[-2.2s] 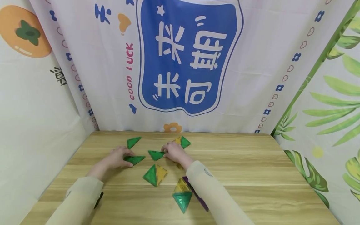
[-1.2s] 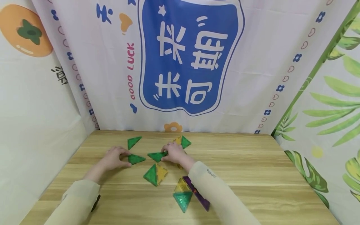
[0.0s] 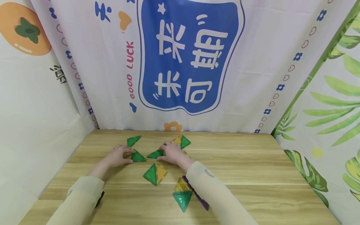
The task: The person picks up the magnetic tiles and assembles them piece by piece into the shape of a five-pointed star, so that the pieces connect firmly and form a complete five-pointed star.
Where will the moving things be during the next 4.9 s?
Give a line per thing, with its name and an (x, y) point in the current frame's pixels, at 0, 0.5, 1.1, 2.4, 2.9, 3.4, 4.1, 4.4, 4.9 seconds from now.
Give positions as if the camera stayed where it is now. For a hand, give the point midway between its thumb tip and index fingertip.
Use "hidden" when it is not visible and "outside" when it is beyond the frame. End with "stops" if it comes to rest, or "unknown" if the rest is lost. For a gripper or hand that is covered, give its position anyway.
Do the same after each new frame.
green triangular magnetic tile: (138, 157) (140, 156) (143, 155) (153, 154) (152, 154) (154, 151) stops
yellow triangular magnetic tile: hidden (113, 152) (113, 152) (113, 152) (115, 152) (116, 153) (127, 159) stops
left hand: (129, 156) (132, 155) (137, 151) (145, 148) (125, 147) (114, 153) (123, 158) (124, 153) (124, 147)
right hand: (154, 154) (157, 153) (158, 151) (158, 151) (154, 153) (148, 159) (147, 160) (143, 162) (137, 163)

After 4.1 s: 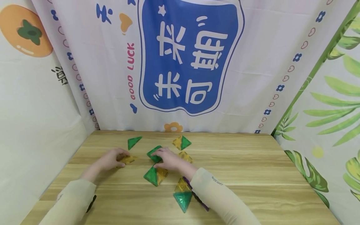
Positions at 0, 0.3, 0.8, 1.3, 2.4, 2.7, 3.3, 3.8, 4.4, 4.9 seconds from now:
green triangular magnetic tile: (133, 142) (133, 142) (134, 142) (132, 142) (125, 148) (125, 148) (125, 151) stops
yellow triangular magnetic tile: (128, 160) (128, 160) (128, 160) (128, 160) (133, 163) (133, 163) (136, 162) (136, 161) (137, 162) (140, 162)
left hand: (123, 159) (124, 154) (125, 148) (123, 148) (116, 155) (116, 156) (116, 158) (119, 151) stops
right hand: (147, 160) (144, 162) (138, 163) (135, 162) (137, 166) (138, 167) (139, 166) stops

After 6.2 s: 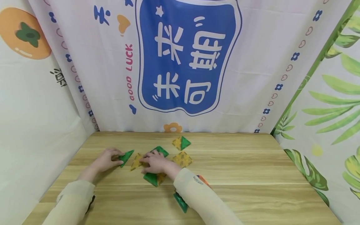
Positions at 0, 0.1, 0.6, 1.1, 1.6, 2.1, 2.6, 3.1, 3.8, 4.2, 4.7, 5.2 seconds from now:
multicolored five-triangle magnetic tile assembly: (181, 202) (181, 202) (181, 202) (181, 202) (181, 202) (181, 202) (181, 202) (195, 192) (195, 194) (194, 194) (194, 193) (191, 192)
left hand: (119, 158) (119, 158) (119, 158) (123, 158) (125, 155) (145, 154) (170, 176) (178, 189) (180, 187) (182, 177) stops
right hand: (135, 165) (134, 165) (133, 164) (133, 164) (140, 161) (162, 160) (187, 175) (193, 181) (195, 183) (194, 179) (195, 178) (196, 177)

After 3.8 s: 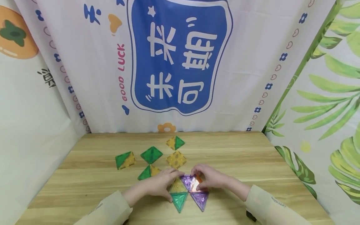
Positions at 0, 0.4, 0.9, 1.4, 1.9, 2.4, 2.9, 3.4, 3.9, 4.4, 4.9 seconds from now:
multicolored five-triangle magnetic tile assembly: (189, 192) (189, 192) (189, 192) (188, 190) (189, 187) (189, 185) (189, 183) (190, 181) (190, 184) (186, 187) (184, 189)
left hand: (175, 186) (177, 177) (178, 177) (178, 175) (179, 173) (179, 172) (179, 178) (180, 179) (180, 183) (177, 186) (176, 188)
right hand: (189, 182) (189, 178) (190, 177) (191, 176) (192, 175) (193, 177) (190, 180) (189, 179) (188, 182) (184, 185) (182, 187)

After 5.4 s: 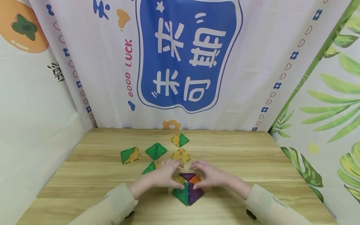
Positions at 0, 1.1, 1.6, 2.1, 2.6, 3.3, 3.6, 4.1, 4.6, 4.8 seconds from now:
yellow two-tile magnetic diamond: (181, 156) (181, 157) (182, 157) (183, 158) (186, 161) (187, 166) (187, 167) (186, 167) (184, 169) (183, 170)
left hand: (180, 176) (173, 157) (172, 157) (174, 151) (179, 153) (179, 158) (179, 161) (179, 160) (177, 163) (174, 165)
right hand: (186, 177) (180, 156) (181, 153) (182, 151) (185, 155) (185, 163) (185, 164) (185, 162) (194, 160) (195, 159)

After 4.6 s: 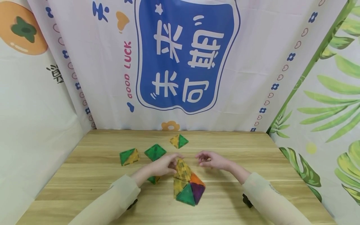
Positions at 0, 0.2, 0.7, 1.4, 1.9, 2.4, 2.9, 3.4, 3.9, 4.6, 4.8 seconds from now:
yellow two-tile magnetic diamond: (183, 170) (182, 171) (179, 176) (176, 182) stops
yellow and green two-tile magnetic diamond: (179, 141) (179, 141) (179, 141) (181, 142) (189, 149) (195, 154) (195, 153) (196, 154) (193, 153) (189, 156) (188, 157)
left hand: (176, 164) (174, 166) (168, 170) (164, 176) (162, 177) (162, 177) (162, 177) (163, 178) (167, 160) (176, 153) (176, 153)
right hand: (193, 161) (194, 160) (186, 153) (182, 149) (192, 155) (197, 157) (189, 153) (189, 154) (187, 155) (183, 160) (183, 157)

